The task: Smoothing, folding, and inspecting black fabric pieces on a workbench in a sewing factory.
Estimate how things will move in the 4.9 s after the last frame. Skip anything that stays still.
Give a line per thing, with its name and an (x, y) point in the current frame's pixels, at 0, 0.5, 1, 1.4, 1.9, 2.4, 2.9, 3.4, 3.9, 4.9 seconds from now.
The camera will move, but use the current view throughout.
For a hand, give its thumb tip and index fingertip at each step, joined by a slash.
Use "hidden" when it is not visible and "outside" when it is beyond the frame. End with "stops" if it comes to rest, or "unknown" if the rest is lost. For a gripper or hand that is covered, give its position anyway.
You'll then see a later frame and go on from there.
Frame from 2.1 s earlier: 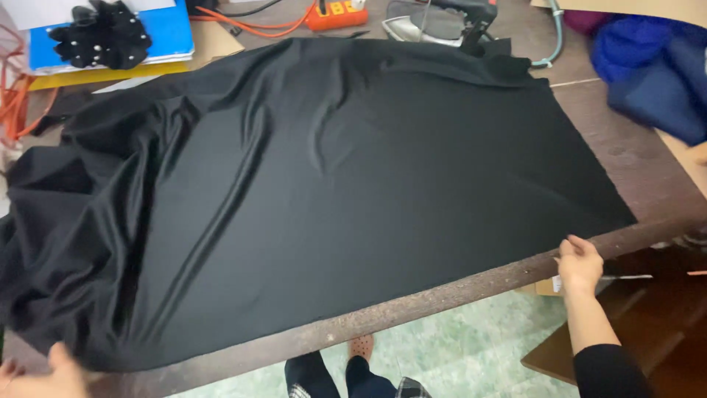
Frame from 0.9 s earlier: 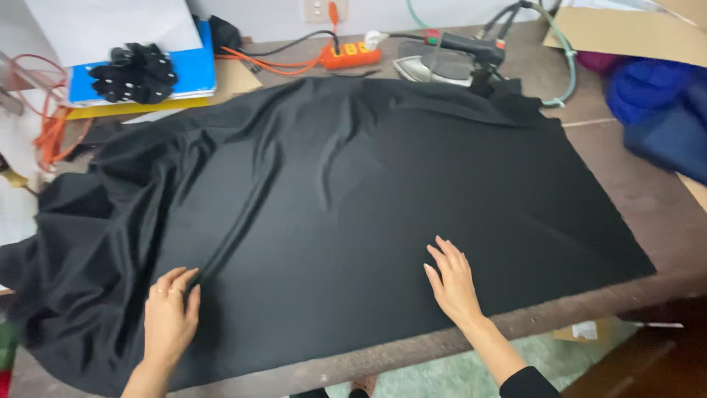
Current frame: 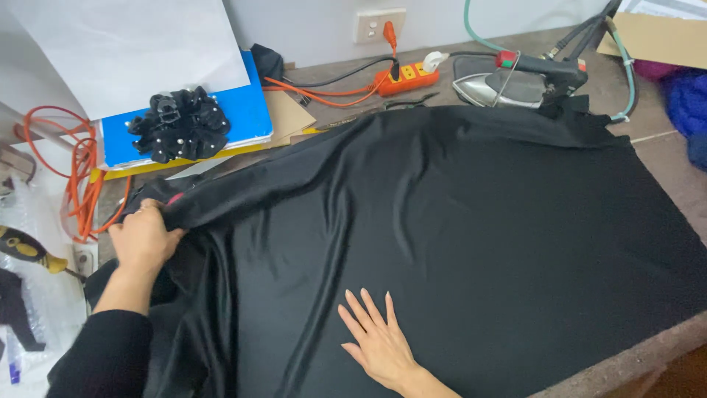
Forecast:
large black fabric piece: (387, 254) (386, 248) (392, 239) (443, 231) (507, 223) (506, 225) (520, 227) (514, 232) (496, 253) (491, 259)
left hand: (184, 232)/(157, 212) (193, 232)/(189, 199) (324, 310)/(307, 274) (431, 278)/(415, 244) (530, 291)/(524, 260) (571, 299)/(578, 280) (561, 282)/(571, 258) (582, 318)/(587, 285) (544, 281)/(539, 253) (547, 359)/(567, 342)
right hand: (343, 345)/(339, 308) (342, 345)/(337, 306) (395, 307)/(397, 273) (527, 260)/(528, 233) outside (704, 275)/outside (695, 237)/(701, 224) (655, 260)/(665, 239) (605, 250)/(612, 226) (627, 332)/(616, 329)

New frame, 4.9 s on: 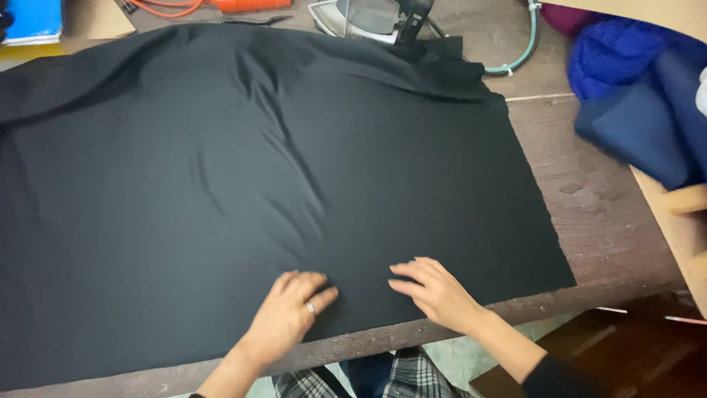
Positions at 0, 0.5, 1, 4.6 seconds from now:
large black fabric piece: (271, 193) (252, 199) (225, 206) (243, 199)
left hand: (312, 306)/(334, 291) (240, 268)/(260, 251) (194, 334)/(220, 305) unknown
right hand: (412, 291)/(393, 286) (319, 263)/(302, 255) (314, 301)/(290, 296) (536, 268)/(538, 282)

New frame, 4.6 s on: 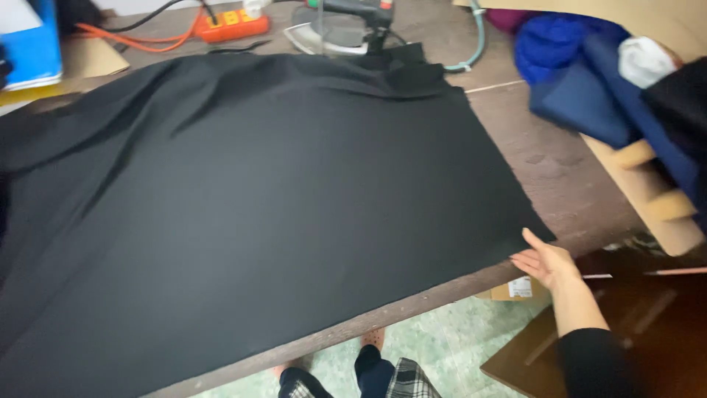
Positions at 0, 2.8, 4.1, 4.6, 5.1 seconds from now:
large black fabric piece: (249, 210) (279, 191) (295, 178) stops
steam iron with black handle: (342, 28) (342, 28) (339, 6) stops
right hand: (523, 232)/(528, 247) (476, 168)/(485, 159) (329, 0)/outside (407, 34)/(408, 30) (402, 48)/(400, 38)

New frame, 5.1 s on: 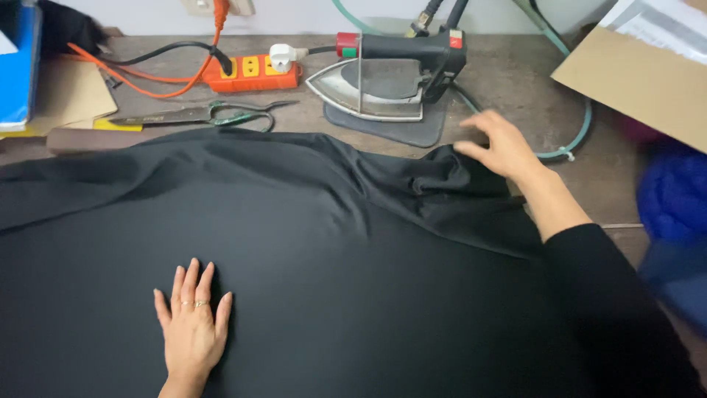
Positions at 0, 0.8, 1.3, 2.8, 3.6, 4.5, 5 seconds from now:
large black fabric piece: (287, 271) (332, 252) (345, 238) (314, 245) (315, 238) (262, 271) (269, 270)
left hand: (229, 299)/(210, 266) (202, 166)/(202, 138) (201, 147)/(198, 140) (174, 165)/(164, 135) (197, 141)/(195, 131) (91, 287)/(69, 253) (116, 294)/(103, 255)
right hand: (462, 143)/(464, 126) (537, 124)/(535, 125) (549, 108)/(549, 104) (519, 146)/(542, 138) (529, 151)/(541, 152) (470, 238)/(478, 209) (344, 303)/(351, 267)

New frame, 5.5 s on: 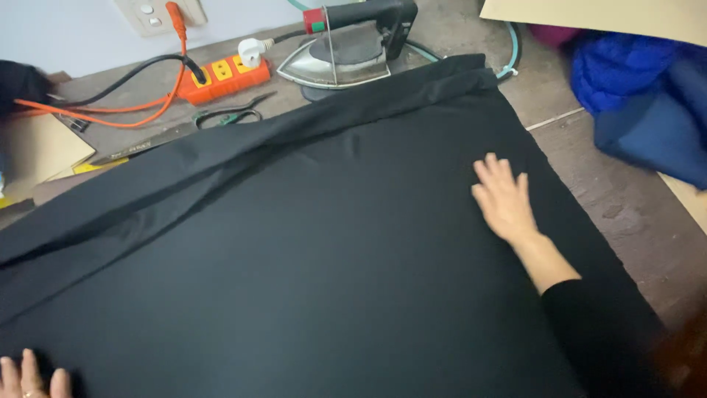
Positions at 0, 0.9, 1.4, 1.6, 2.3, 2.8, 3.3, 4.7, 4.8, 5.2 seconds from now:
large black fabric piece: (309, 243) (396, 285) (396, 285) (396, 285) (415, 299) (414, 298) (404, 318) (309, 359) (309, 347) (264, 351)
right hand: (480, 188)/(481, 163) (660, 264)/(650, 238) (608, 304)/(600, 274) (676, 297)/(665, 272) (666, 361)/(662, 356) (664, 359)/(662, 359) (663, 385)/(664, 372) outside outside outside

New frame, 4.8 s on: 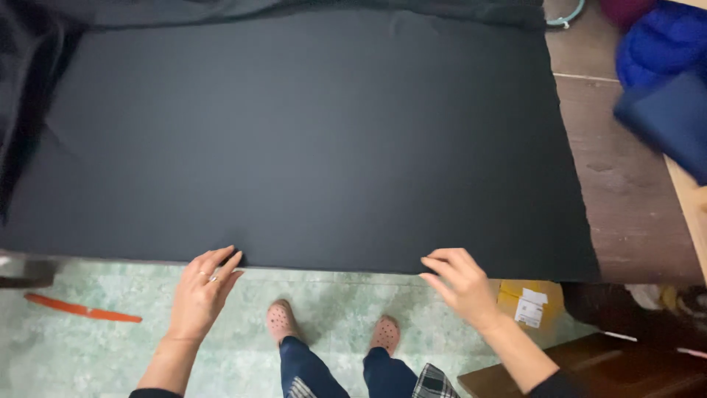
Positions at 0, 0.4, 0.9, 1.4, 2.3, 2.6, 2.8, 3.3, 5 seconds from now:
large black fabric piece: (293, 138) (261, 130) (240, 129) (246, 130) (223, 134) (235, 136) (235, 132) (233, 132) (304, 109)
left hand: (237, 270)/(236, 253) (193, 269)/(204, 254) (195, 264)/(202, 258) (69, 255)/(64, 239) (15, 234)/outside (108, 264)/(120, 245) (103, 261)/(116, 247) (56, 243)/(37, 226) unknown
right hand: (420, 275)/(422, 260) (319, 273)/(315, 267) (319, 272)/(320, 271) (258, 269)/(250, 254) (256, 266)/(249, 254) (257, 266)/(250, 254) (256, 265)/(251, 256) (241, 266)/(241, 246) (505, 227)/(527, 211)

